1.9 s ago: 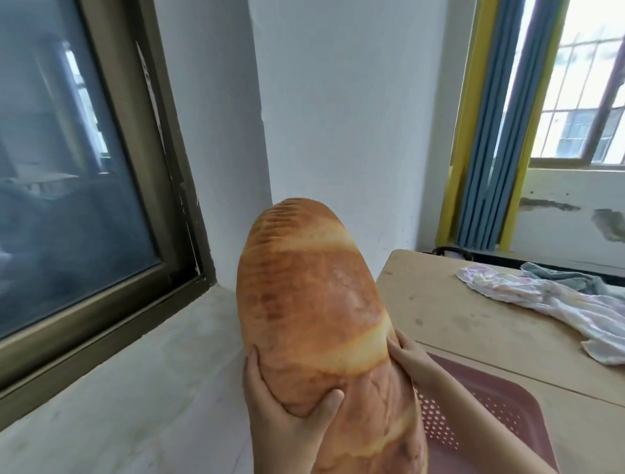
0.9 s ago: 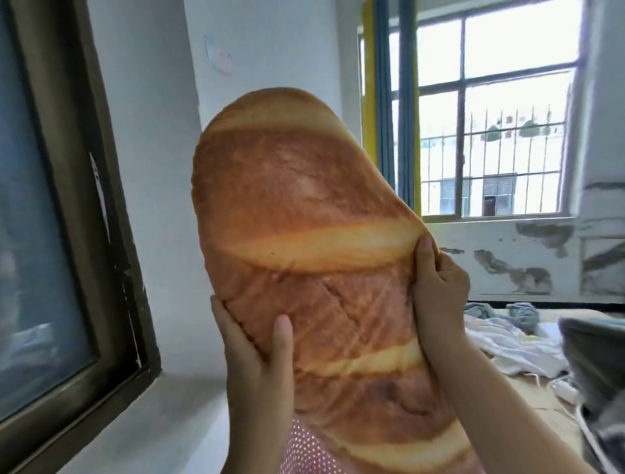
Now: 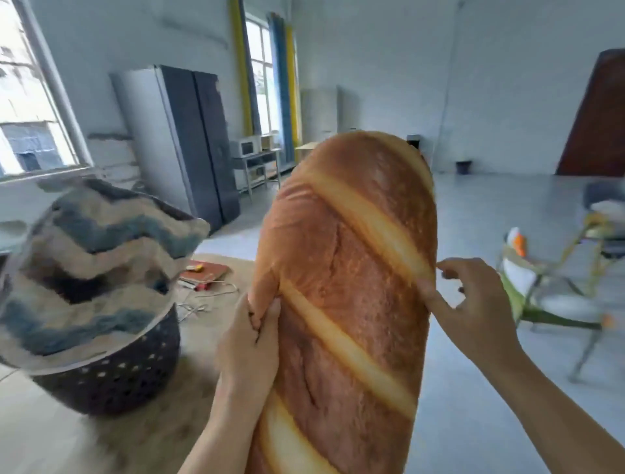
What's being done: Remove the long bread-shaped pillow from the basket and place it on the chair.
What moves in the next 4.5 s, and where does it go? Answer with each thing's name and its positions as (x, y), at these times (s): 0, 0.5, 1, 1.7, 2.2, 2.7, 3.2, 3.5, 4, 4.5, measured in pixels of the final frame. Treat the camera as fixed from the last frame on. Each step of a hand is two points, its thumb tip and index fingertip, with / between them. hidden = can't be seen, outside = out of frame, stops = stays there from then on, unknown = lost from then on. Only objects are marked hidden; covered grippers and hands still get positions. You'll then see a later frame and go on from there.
long bread-shaped pillow: (347, 318) (465, 348) (453, 272) (450, 198) (465, 189) (494, 170) (519, 160) (541, 163) (599, 163) outside
left hand: (272, 293)/(277, 311) (426, 326)/(413, 329) (441, 266)/(429, 272) (435, 192)/(427, 202) (456, 187)/(453, 188) (486, 165)/(481, 169) (517, 154)/(512, 157) (537, 159)/(534, 162) (586, 165)/(588, 168) outside
right hand: (416, 276)/(427, 277) (481, 323)/(464, 296) (467, 264)/(481, 277) (451, 197)/(457, 198) (475, 184)/(482, 191) (505, 168)/(508, 170) (534, 160)/(538, 162) (552, 163)/(556, 163) (608, 156)/(607, 157) outside

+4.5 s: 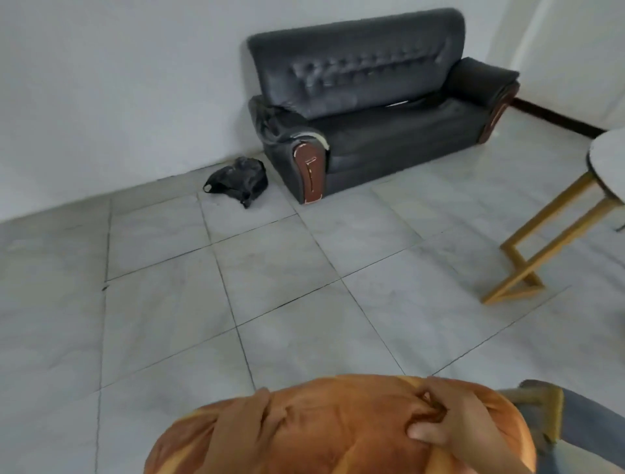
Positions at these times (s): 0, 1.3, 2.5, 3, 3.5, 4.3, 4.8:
long bread-shaped pillow: (342, 435) (437, 114) (613, 73) outside outside outside outside
left hand: (292, 393)/(295, 380) (428, 97)/(412, 116) (613, 66)/(596, 76) outside outside outside outside
right hand: (405, 444)/(401, 404) (462, 102)/(460, 122) outside outside outside outside outside

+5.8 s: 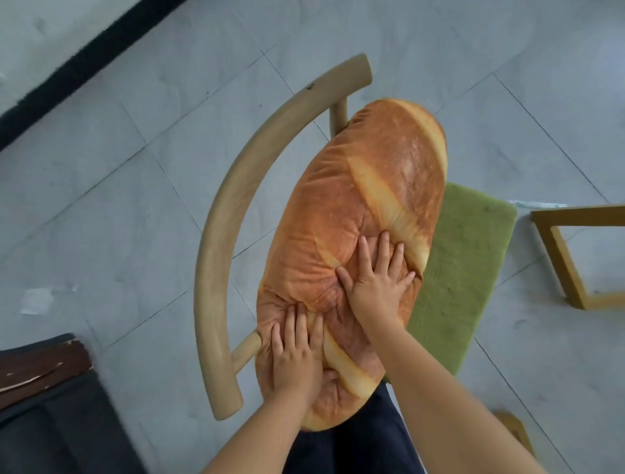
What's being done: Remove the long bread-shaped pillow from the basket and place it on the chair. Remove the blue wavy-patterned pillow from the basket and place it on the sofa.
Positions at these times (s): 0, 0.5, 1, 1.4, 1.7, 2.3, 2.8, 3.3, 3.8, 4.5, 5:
long bread-shaped pillow: (347, 264) (321, 292) (460, 243) (460, 243) (460, 243) hidden hidden hidden hidden hidden hidden
left hand: (345, 401)/(315, 309) (249, 418)/(250, 371) outside outside outside outside outside outside outside unknown
right hand: (336, 264)/(363, 233) (322, 312)/(346, 267) outside outside outside outside outside outside outside unknown

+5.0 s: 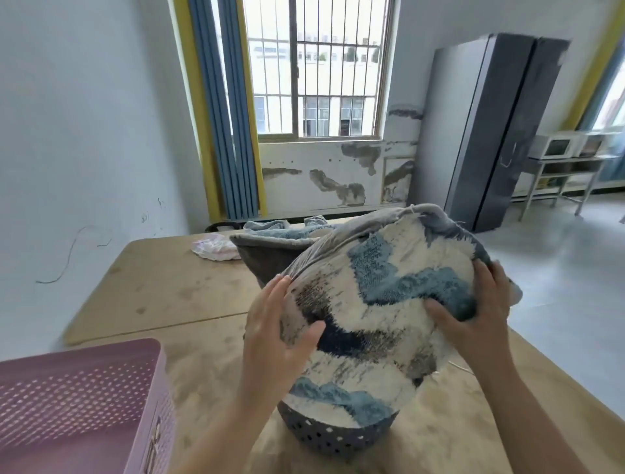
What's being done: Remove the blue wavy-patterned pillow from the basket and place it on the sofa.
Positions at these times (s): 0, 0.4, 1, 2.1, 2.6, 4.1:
blue wavy-patterned pillow: (381, 327) (381, 329) (377, 321) (347, 293) (350, 302) (304, 345)
left hand: (328, 326)/(302, 274) (335, 321)/(298, 268) (323, 316)/(311, 274) (405, 303)/(378, 294) (373, 281)/(348, 274) (293, 361)/(192, 411)
right hand: (426, 305)/(465, 257) (430, 307)/(469, 263) (452, 301)/(483, 282) (507, 276)/(479, 252) (413, 377)/(413, 378) (426, 297)/(454, 288)

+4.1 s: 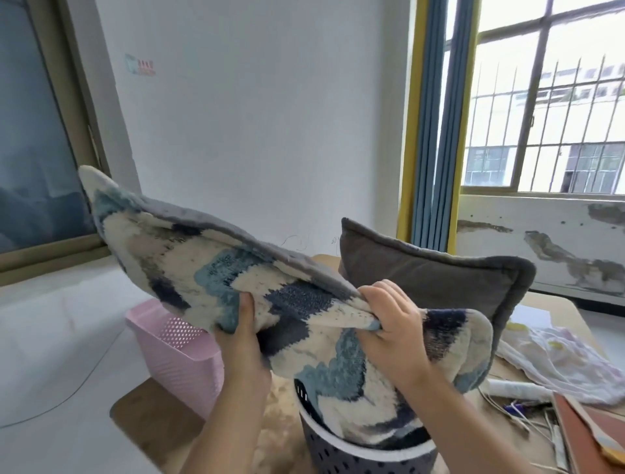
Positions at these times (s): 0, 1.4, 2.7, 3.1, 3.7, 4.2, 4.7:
blue wavy-patterned pillow: (288, 308) (342, 353) hidden hidden hidden hidden hidden
left hand: (246, 286)/(229, 305) (292, 343)/(296, 338) unknown
right hand: (359, 309)/(354, 297) (308, 304)/(318, 294) outside unknown

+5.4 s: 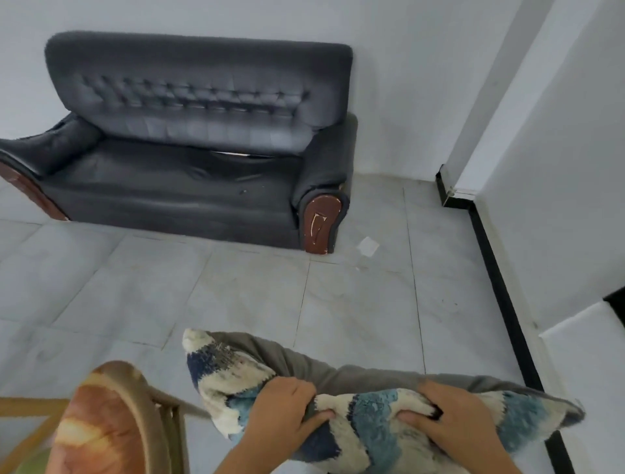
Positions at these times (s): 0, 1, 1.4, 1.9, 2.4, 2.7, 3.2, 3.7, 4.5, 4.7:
blue wavy-patterned pillow: (366, 415) (226, 107) (229, 100) (246, 106) (257, 126) (257, 129) (259, 133) (261, 140) (259, 132) (259, 132)
left hand: (334, 387)/(304, 422) (219, 121)/(209, 134) (224, 112)/(216, 121) (243, 112)/(234, 121) (250, 127)/(244, 130) (249, 134)/(240, 135) (245, 138)/(233, 143) (245, 154)/(234, 161) (248, 146)/(252, 147) (246, 146)/(250, 139)
right hand: (389, 404)/(391, 392) (239, 117)/(254, 127) (242, 113)/(254, 123) (255, 118)/(265, 123) (271, 132)/(283, 132) (270, 134)/(285, 137) (262, 143)/(275, 146) (271, 151)/(286, 156) (254, 132)/(263, 138) unknown

